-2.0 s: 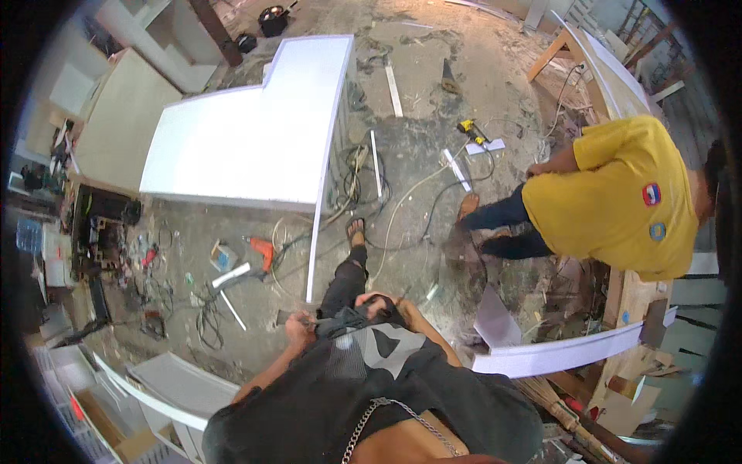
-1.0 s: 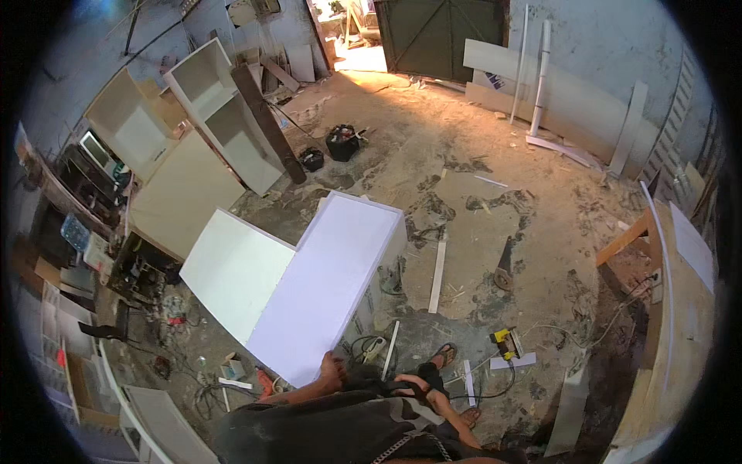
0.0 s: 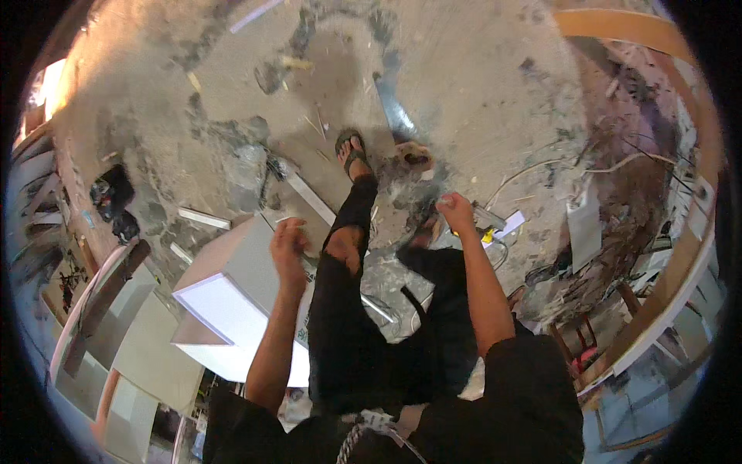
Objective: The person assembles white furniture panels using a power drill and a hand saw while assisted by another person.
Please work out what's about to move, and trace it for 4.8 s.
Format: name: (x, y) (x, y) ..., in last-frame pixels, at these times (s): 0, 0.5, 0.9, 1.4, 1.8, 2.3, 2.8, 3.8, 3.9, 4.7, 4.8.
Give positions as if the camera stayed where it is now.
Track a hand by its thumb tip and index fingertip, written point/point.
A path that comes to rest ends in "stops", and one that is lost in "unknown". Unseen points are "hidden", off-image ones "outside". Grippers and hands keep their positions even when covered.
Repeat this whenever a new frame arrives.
hand saw with wooden handle: (401, 128) (416, 122) (446, 94) (325, 289) (393, 386) (408, 424) (373, 414) hidden hidden (432, 374) (426, 379)
left hand: (291, 219)/(302, 223) (382, 178)/(389, 175) (434, 228)/(427, 214) (322, 293)/(335, 261) (396, 354)/(383, 348) (426, 391)/(418, 392) (443, 377)/(444, 371) (384, 402)/(385, 400) (381, 402)/(382, 400) (381, 389)/(368, 382) (373, 390)/(358, 385)
right hand: (437, 207)/(444, 195) (421, 166)/(430, 153) (451, 93)/(457, 85) (354, 326)/(357, 312) (393, 409)/(394, 400) (400, 438)/(399, 429) (367, 423)/(370, 421) (424, 384)/(428, 378) (426, 382)/(430, 377) (430, 379)/(435, 374) (425, 382)/(429, 375)

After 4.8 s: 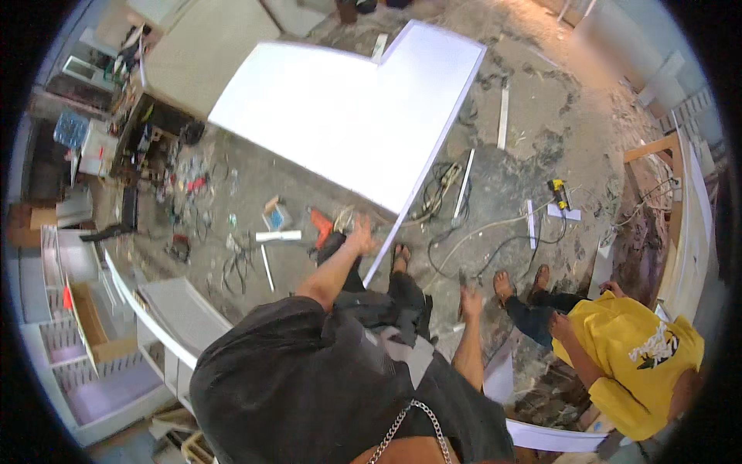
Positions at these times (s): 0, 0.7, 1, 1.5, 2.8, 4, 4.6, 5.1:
hand saw with wooden handle: (466, 285) (397, 342) (396, 347) (404, 330) (404, 317) (415, 341) (453, 322) (443, 336)
left hand: (384, 236)/(370, 212) (381, 189)/(390, 171) (362, 207)/(372, 189) (365, 201)/(368, 177) (361, 210)/(368, 189) (338, 196)/(337, 193) (380, 246)/(374, 223) (370, 252)/(374, 237)
right hand: (466, 285)/(469, 287) (394, 346)/(396, 351) (388, 357)/(389, 362) (395, 338)/(394, 347) (404, 335)/(409, 338) (414, 342)/(413, 348) (448, 321)/(449, 325) (445, 329)/(443, 335)

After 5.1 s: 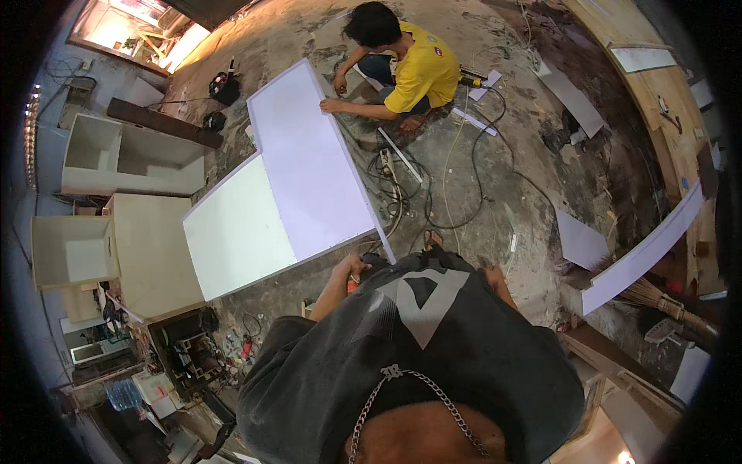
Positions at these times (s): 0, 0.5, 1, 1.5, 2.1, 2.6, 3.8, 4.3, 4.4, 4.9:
hand saw with wooden handle: (488, 269) (485, 261) (482, 261) (494, 258) (467, 237) (483, 245) (501, 142) (490, 156) (492, 153) (486, 127)
left hand: (372, 276)/(367, 264) (374, 268)/(363, 267) (375, 254)/(362, 255) (392, 258)/(366, 257) (398, 278)/(390, 284) (367, 270)/(364, 270) (442, 186)/(445, 187) (445, 201)/(443, 208) (450, 198)/(451, 205) (371, 198)/(350, 201)
right hand: (483, 264)/(488, 269) (484, 264)/(488, 264) (486, 253)/(489, 259) (493, 256)/(495, 260) (481, 229)/(485, 226) (489, 240)/(496, 242) (502, 145)/(510, 147) (486, 161)/(497, 168) (491, 156)/(500, 162) (493, 143)/(495, 137)

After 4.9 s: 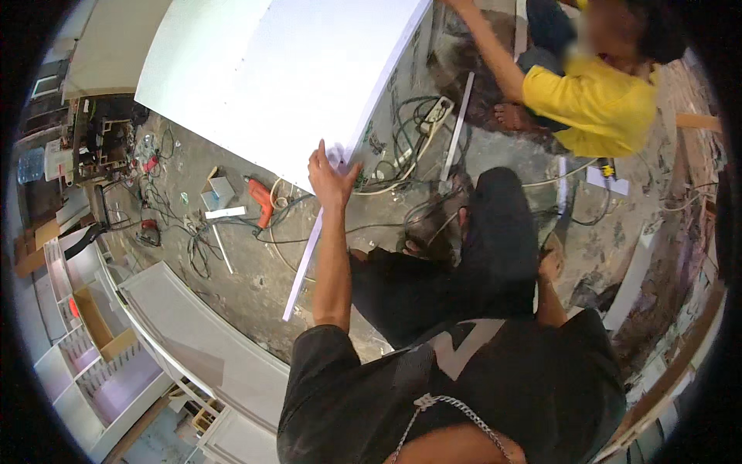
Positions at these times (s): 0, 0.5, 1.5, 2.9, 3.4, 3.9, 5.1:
hand saw with wooden handle: (558, 234) (528, 238) (544, 233) stops
left hand: (361, 166)/(329, 142) (344, 159)/(326, 146) (349, 155)/(329, 133) (366, 126)/(331, 106) stops
right hand: (542, 254)/(550, 251) (505, 235)/(513, 232) (382, 135)/(385, 101) (422, 33)/(430, 8) (418, 30)/(425, 10) (418, 33)/(425, 11) (410, 33)/(426, 9)

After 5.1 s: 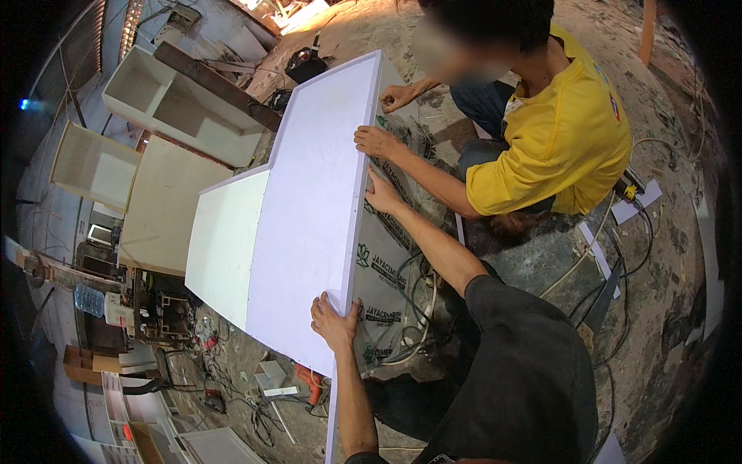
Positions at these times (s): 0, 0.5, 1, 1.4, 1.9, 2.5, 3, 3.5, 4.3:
right hand: (367, 195)/(370, 163) (368, 193)/(372, 163) (374, 193)/(377, 165) (444, 275)/(436, 254) (483, 297)/(486, 270) (486, 305)/(493, 281) (497, 309)/(498, 288) (540, 313)/(543, 309) (574, 341)/(580, 330)

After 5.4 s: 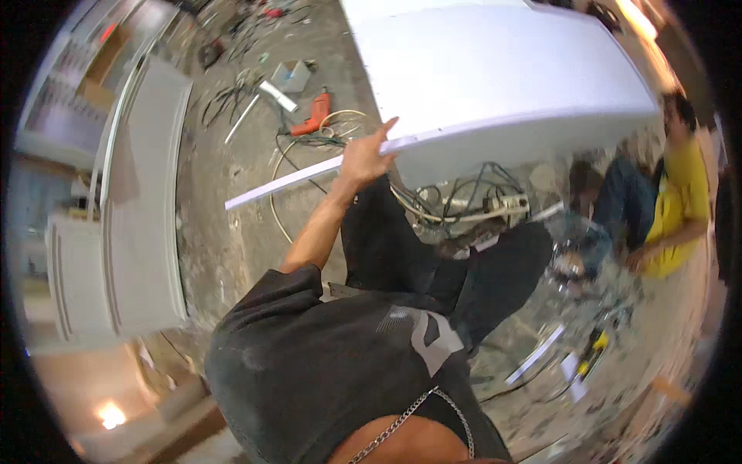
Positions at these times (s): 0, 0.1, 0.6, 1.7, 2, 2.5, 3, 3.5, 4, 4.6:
orange corded power drill: (315, 115) (315, 115) (315, 115) (315, 115) (319, 112) (229, 135) (408, 204) (389, 167) (231, 118) (610, 229)
left hand: (398, 155)/(396, 116) (400, 156)/(401, 116) (403, 165)/(394, 119) (314, 145)/(306, 128) (310, 130)/(305, 115) (222, 175)/(202, 152) (360, 282)/(343, 209) (229, 204)/(233, 197) (228, 270)/(230, 275) (379, 317)/(393, 296)
right hand: (495, 336)/(499, 335) (525, 309)/(530, 305) (434, 78)/(447, 68) (410, 83)/(431, 70) (416, 87)/(433, 71) (379, 87)/(411, 76) (394, 212)/(400, 218) (357, 194)/(385, 202) (199, 151)/(252, 137) (586, 319)/(613, 214)

